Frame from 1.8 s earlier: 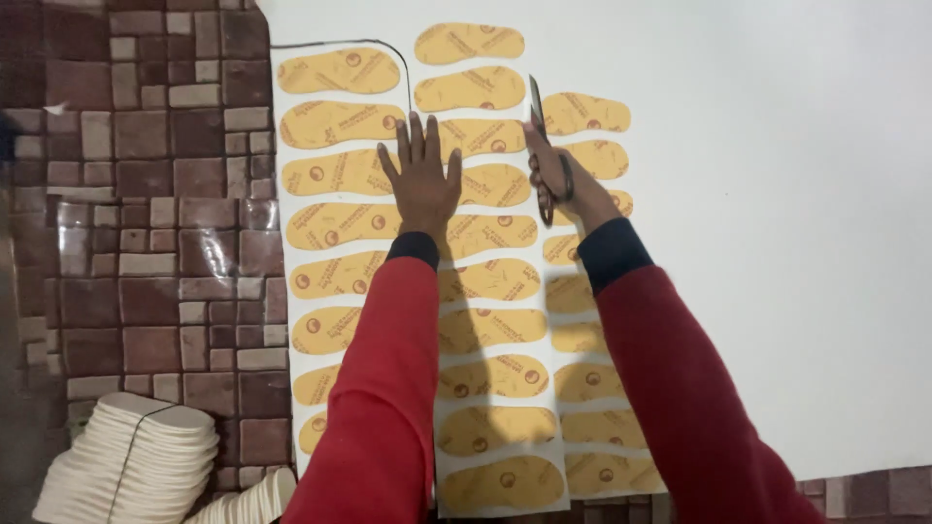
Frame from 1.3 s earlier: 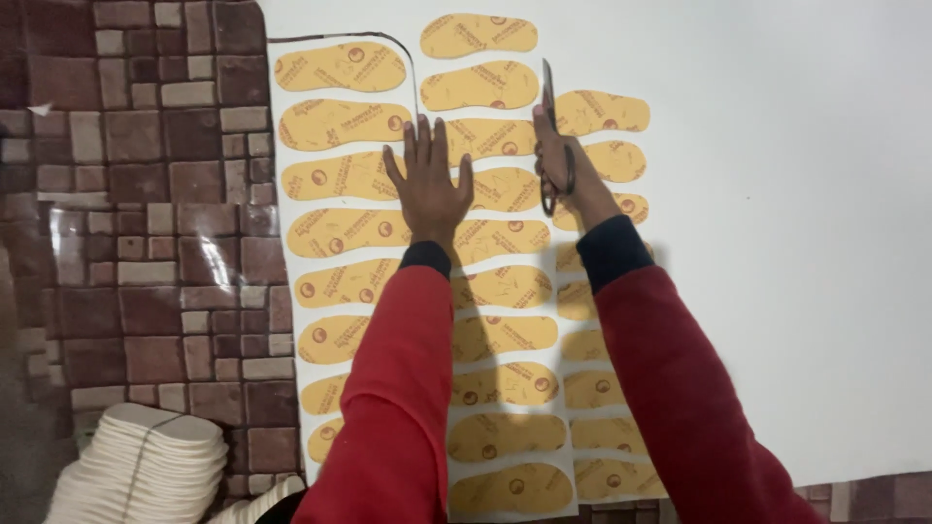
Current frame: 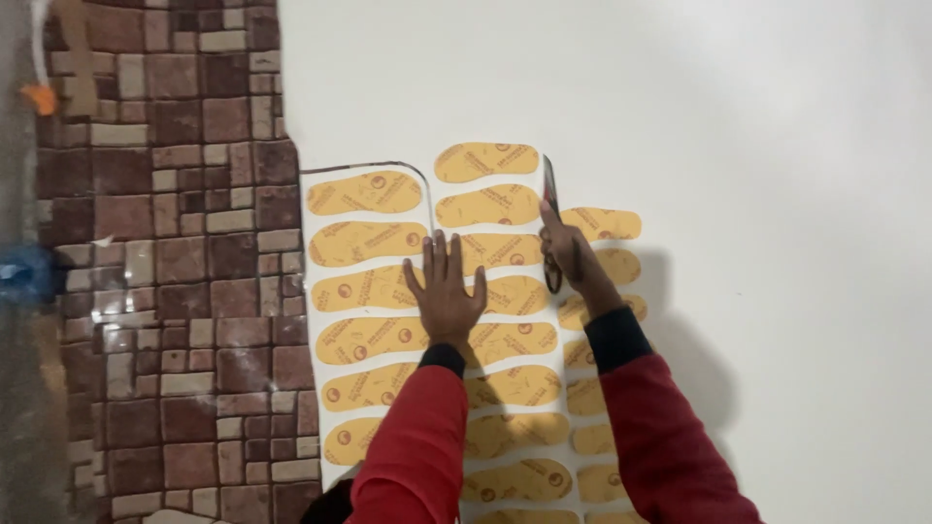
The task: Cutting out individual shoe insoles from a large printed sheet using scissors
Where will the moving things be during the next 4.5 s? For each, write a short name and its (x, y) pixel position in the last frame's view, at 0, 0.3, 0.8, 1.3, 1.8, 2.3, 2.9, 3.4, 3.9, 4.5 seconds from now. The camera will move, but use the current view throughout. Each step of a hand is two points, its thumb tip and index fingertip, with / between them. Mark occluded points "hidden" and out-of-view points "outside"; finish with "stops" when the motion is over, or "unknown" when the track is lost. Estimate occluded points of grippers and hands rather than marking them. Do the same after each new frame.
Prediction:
large metal scissors: (552, 218) (554, 214) (554, 210) (558, 199) (579, 174) (585, 158) (585, 146) (569, 147) (572, 140) (574, 138)
right hand: (542, 202)/(545, 241) (543, 199)/(547, 238) (541, 200)/(548, 236) (545, 193)/(554, 234) (573, 180)/(588, 206) (579, 180)/(614, 187) (580, 172)/(609, 172) (569, 157)/(591, 171) (569, 150)/(593, 161) (573, 158)/(598, 155)

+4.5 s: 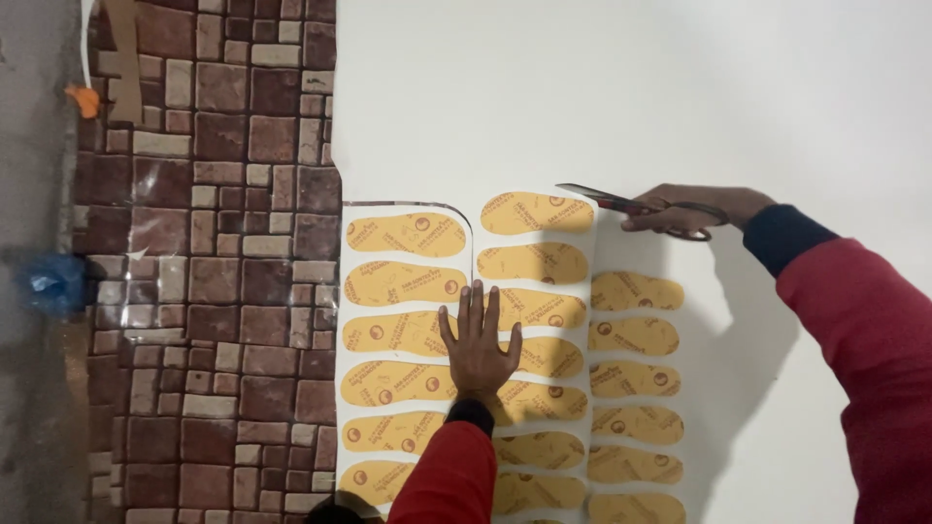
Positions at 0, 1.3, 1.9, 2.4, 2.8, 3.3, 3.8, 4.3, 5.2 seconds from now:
large metal scissors: (629, 207) (587, 193) (569, 184) (540, 178) (535, 182) (516, 188) (503, 191) (493, 203) (593, 455)
right hand: (626, 227)/(652, 228) (579, 220)/(610, 209) (565, 213)/(596, 195) (541, 210)/(564, 185) (537, 214)/(554, 188) (522, 213)/(545, 186) (513, 208)/(515, 192) (515, 211)/(511, 199) (577, 477)/(585, 476)

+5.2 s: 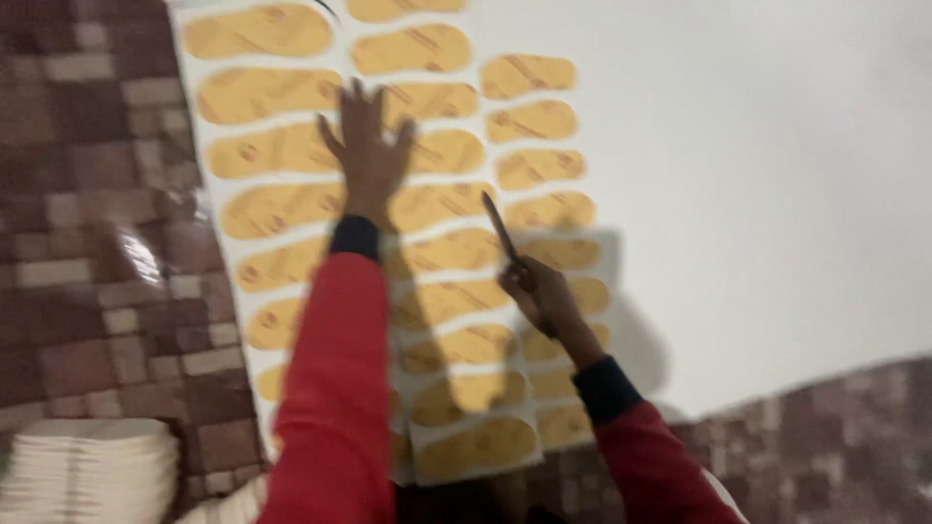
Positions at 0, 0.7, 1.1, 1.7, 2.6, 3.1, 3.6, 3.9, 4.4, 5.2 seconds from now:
large metal scissors: (514, 256) (578, 336) (588, 343) (637, 462) (660, 496) (645, 464) (648, 451) (651, 450) (652, 446) (659, 424)
left hand: (409, 122)/(380, 88) (490, 317)/(485, 253) (472, 310)/(472, 253) (523, 342)/(510, 316) (578, 427)/(588, 392) (582, 435)/(597, 402) (582, 428)/(595, 400) (580, 426)/(596, 397) (586, 433)/(601, 407) (589, 435)/(606, 406)
right hand: (502, 281)/(510, 281) (561, 351)/(566, 341) (577, 358)/(582, 350) (616, 472)/(622, 474) (646, 523)/(629, 495) (641, 480)/(626, 484) (645, 452)/(633, 467) (650, 448)/(631, 464) (656, 438)/(639, 455) (652, 421)/(639, 437)

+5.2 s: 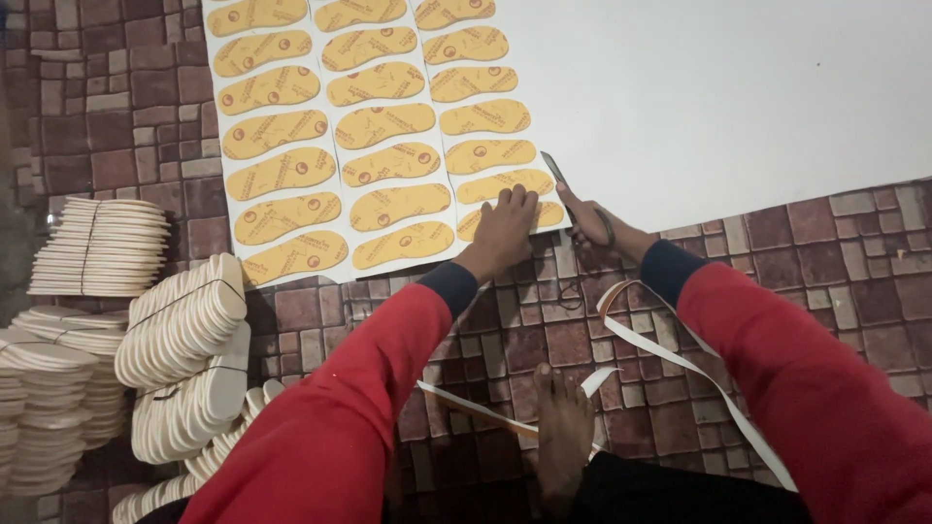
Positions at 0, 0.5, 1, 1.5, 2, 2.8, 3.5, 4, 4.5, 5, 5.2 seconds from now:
large metal scissors: (568, 195) (554, 175) (549, 155) (545, 133) (546, 120) (538, 91) (532, 69) (523, 24) outside outside outside
left hand: (519, 240)/(531, 206) (516, 239)/(532, 204) (515, 239)/(529, 208) (517, 242)/(533, 210) (513, 237)/(531, 202) (470, 88)/(453, 67) (478, 90)/(453, 58) stops
right hand: (551, 178)/(560, 225) (525, 147)/(528, 190) (534, 132)/(522, 173) (509, 94)/(511, 134) (520, 97)/(516, 155) (524, 76)/(535, 120) (522, 55)/(530, 98) (506, 12)/(519, 63) outside/(503, 39) outside/(497, 21) outside/(505, 23)

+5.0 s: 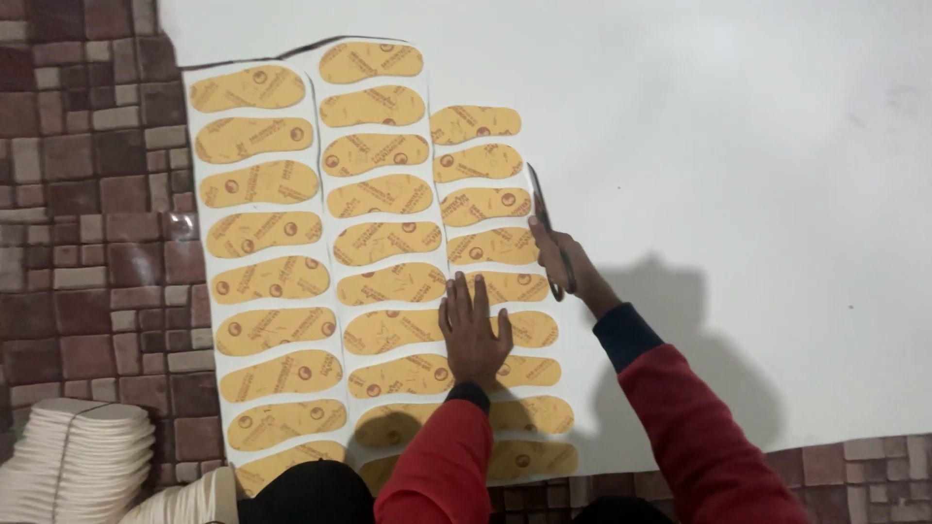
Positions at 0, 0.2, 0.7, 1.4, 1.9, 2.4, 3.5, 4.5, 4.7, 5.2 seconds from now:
large metal scissors: (545, 227) (546, 225) (542, 213) (537, 179) (542, 168) (544, 152) (565, 95) (513, 77) (506, 74) (489, 74)
right hand: (527, 219)/(531, 260) (537, 216)/(539, 254) (531, 202)/(531, 240) (525, 166)/(523, 205) (530, 153)/(531, 191) (535, 139)/(543, 180) (558, 119)/(595, 105) (506, 100)/(541, 87) (500, 94)/(540, 77) (485, 99)/(522, 84)

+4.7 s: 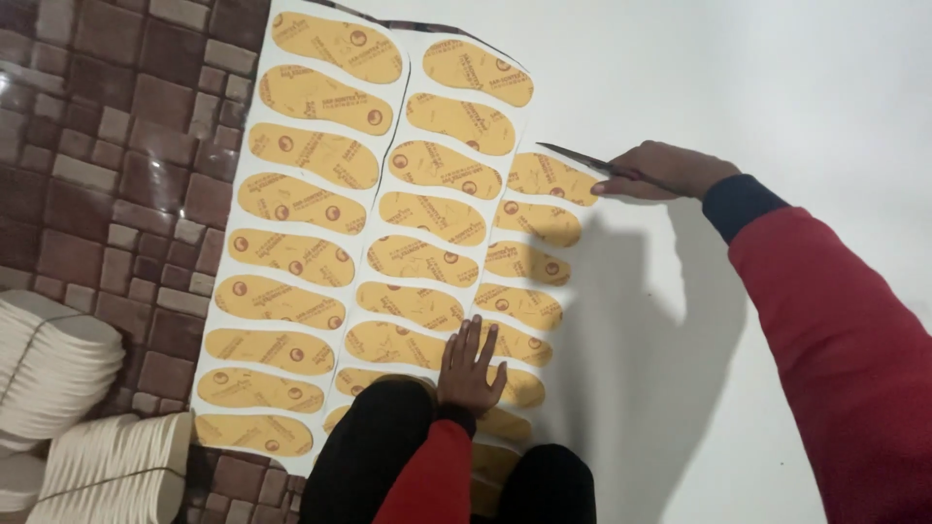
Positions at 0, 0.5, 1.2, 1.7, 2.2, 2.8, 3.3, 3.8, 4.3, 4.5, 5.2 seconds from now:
large metal scissors: (609, 169) (592, 160) (587, 167) (579, 174) (583, 170) (591, 171) (582, 166) (592, 176) (580, 171) stops
left hand: (504, 362)/(497, 325) (503, 361)/(498, 325) (505, 357)/(497, 322) (509, 208)/(490, 165) (501, 209)/(503, 175) (498, 210)/(503, 186) (502, 210)/(502, 185) (508, 212)/(503, 181) (478, 202)/(475, 165) (473, 207)/(474, 166) (471, 214)/(492, 174)
right hand: (594, 187)/(639, 187) (578, 185)/(617, 181) (568, 191)/(603, 191) (566, 202)/(597, 198) (562, 200)/(603, 198) (579, 198)/(615, 197) (570, 184)/(607, 190) (583, 205)/(618, 202) (562, 199)/(595, 198) (579, 198)/(614, 201) (570, 196)/(608, 200)

